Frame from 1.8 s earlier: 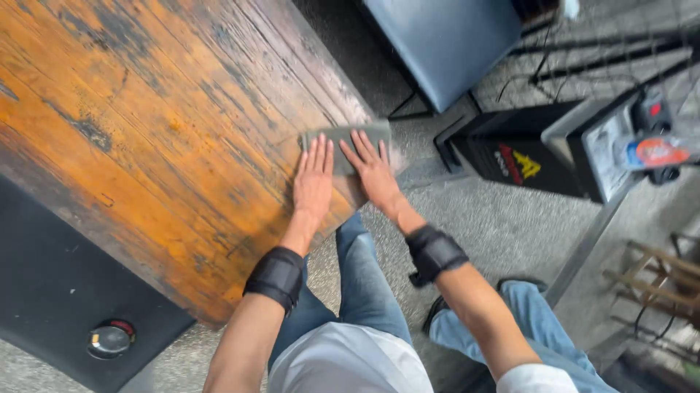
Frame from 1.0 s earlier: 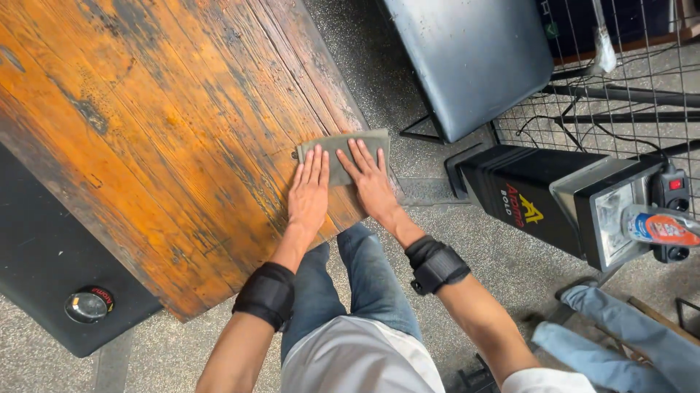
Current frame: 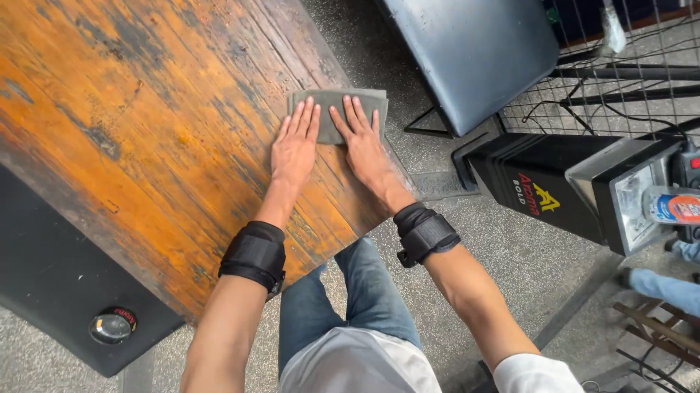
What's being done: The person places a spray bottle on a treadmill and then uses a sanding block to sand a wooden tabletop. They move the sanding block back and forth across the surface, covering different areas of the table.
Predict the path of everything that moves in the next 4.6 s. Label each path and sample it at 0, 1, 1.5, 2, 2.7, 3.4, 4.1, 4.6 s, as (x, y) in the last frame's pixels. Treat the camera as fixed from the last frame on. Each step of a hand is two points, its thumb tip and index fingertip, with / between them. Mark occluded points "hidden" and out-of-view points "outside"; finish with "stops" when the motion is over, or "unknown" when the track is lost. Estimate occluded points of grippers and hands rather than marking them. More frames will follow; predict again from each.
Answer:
folded grey-green cloth pad: (337, 116) (296, 161) (283, 149) (276, 175) (243, 211) (205, 201) (197, 219) (177, 212)
left hand: (309, 136)/(315, 105) (269, 185)/(273, 152) (257, 172)/(261, 138) (255, 194)/(255, 165) (219, 244)/(222, 203) (184, 226)/(181, 191) (178, 245)/(171, 217) (161, 234)/(152, 207)
right hand: (353, 142)/(332, 105) (315, 188)/(289, 153) (300, 174)/(274, 138) (290, 201)/(266, 166) (262, 234)/(234, 206) (232, 221)/(194, 194) (224, 236)/(183, 217) (205, 231)/(164, 207)

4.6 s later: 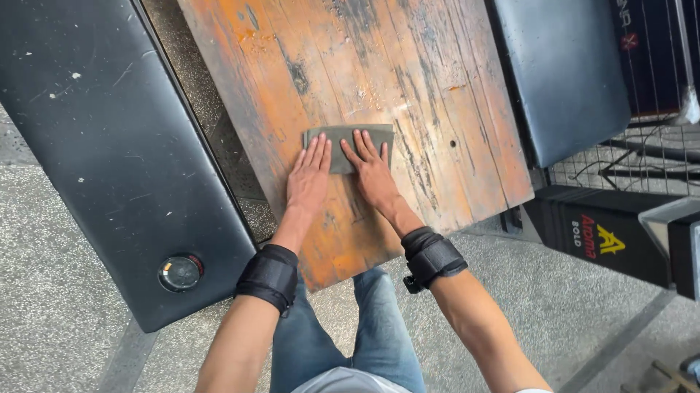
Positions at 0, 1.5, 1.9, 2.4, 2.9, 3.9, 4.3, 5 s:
folded grey-green cloth pad: (348, 148) (294, 178) (291, 162) (272, 136) (313, 121) (322, 112) (296, 102) (268, 118)
left hand: (320, 168)/(326, 139) (262, 201)/(271, 171) (259, 187)/(270, 155) (255, 169)/(249, 137) (290, 153)/(291, 117) (293, 134)/(299, 103) (264, 124)/(274, 92) (250, 149)/(243, 117)
right hand: (364, 173)/(344, 139) (312, 202)/(289, 171) (306, 185)/(289, 156) (292, 156)/(264, 131) (339, 140)/(308, 110) (338, 135)/(319, 102) (312, 124)/(294, 90) (294, 131)/(257, 107)

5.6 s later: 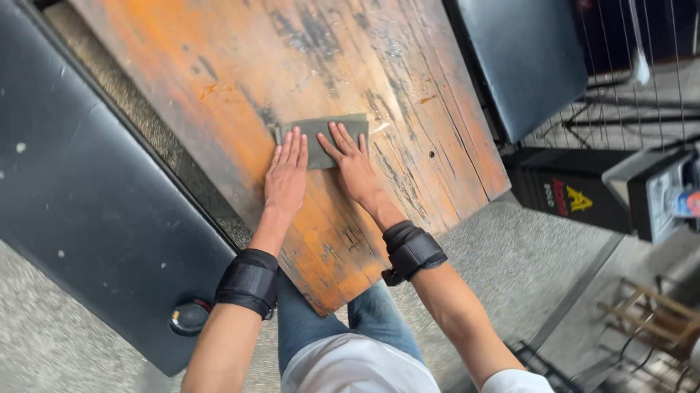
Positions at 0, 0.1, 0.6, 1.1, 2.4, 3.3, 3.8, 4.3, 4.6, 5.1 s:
folded grey-green cloth pad: (323, 142) (338, 149) (352, 119) (383, 124) (437, 103) (441, 102) (443, 75) (438, 87) (400, 103) (354, 154)
left hand: (294, 172)/(300, 133) (305, 175)/(317, 137) (318, 140)/(331, 110) (353, 147)/(364, 114) (412, 128)/(417, 100) (409, 124)/(418, 94) (413, 98)/(416, 70) (415, 110)/(413, 82) (375, 127)/(374, 98) (321, 161)/(332, 137)
right hand: (345, 166)/(320, 133) (355, 177)/(337, 139) (367, 149)/(350, 112) (394, 150)/(385, 115) (451, 123)/(436, 95) (459, 123)/(444, 92) (459, 95)/(440, 65) (456, 105)/(435, 77) (415, 122)/(396, 94) (363, 183)/(355, 146)

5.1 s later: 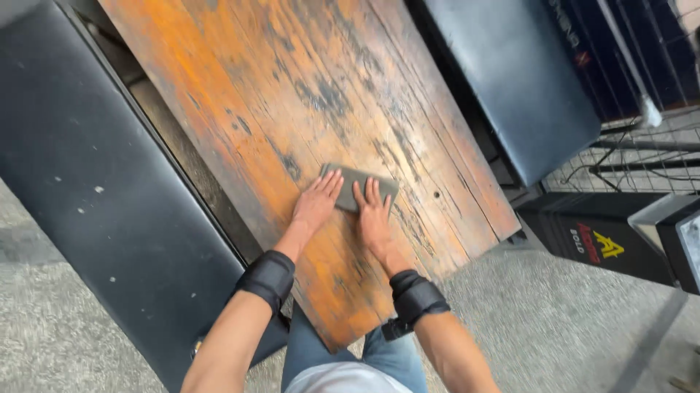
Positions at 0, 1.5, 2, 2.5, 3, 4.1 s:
folded grey-green cloth pad: (358, 190) (336, 196) (316, 171) (266, 139) (260, 140) (236, 144)
left hand: (329, 196)/(340, 176) (307, 186)/(330, 178) (283, 156)/(309, 151) (235, 122)/(264, 119) (230, 125)/(258, 120) (202, 132)/(231, 126)
right hand: (365, 215)/(357, 182) (333, 221)/(341, 185) (316, 195)/(320, 161) (256, 162)/(270, 127) (253, 165)/(266, 128) (229, 173)/(238, 133)

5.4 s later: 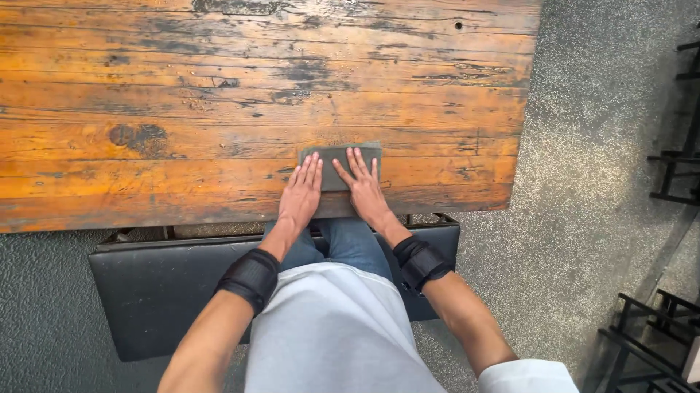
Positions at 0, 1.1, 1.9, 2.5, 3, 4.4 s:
folded grey-green cloth pad: (340, 167) (289, 193) (247, 189) (225, 176) (220, 160) (186, 170)
left hand: (313, 185)/(318, 159) (264, 214)/(269, 188) (223, 206)/(229, 180) (201, 196)/(206, 169) (191, 182)/(195, 151) (157, 190)/(163, 160)
right hand: (357, 185)/(334, 159) (310, 212)/(285, 189) (272, 210)/(238, 184) (251, 193)/(215, 170) (243, 176)/(211, 151) (212, 193)/(177, 163)

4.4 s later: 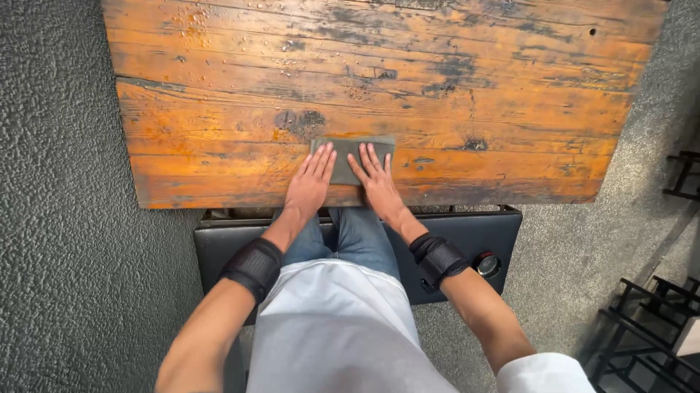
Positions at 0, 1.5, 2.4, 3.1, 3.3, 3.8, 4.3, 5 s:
folded grey-green cloth pad: (352, 160) (312, 169) (289, 150) (309, 177) (302, 166) (215, 150) (199, 149) (172, 149)
left hand: (321, 177)/(332, 150) (284, 193)/(289, 164) (262, 172)/(266, 143) (281, 199)/(290, 171) (272, 188)/(279, 159) (197, 185)/(187, 153) (195, 185)/(175, 159) (183, 187)/(156, 165)
right hand: (372, 182)/(349, 154) (331, 188)/(309, 164) (309, 171)/(284, 142) (327, 195)/(304, 170) (323, 187)/(296, 159) (240, 164)/(206, 147) (229, 156)/(190, 144) (201, 149)/(163, 144)

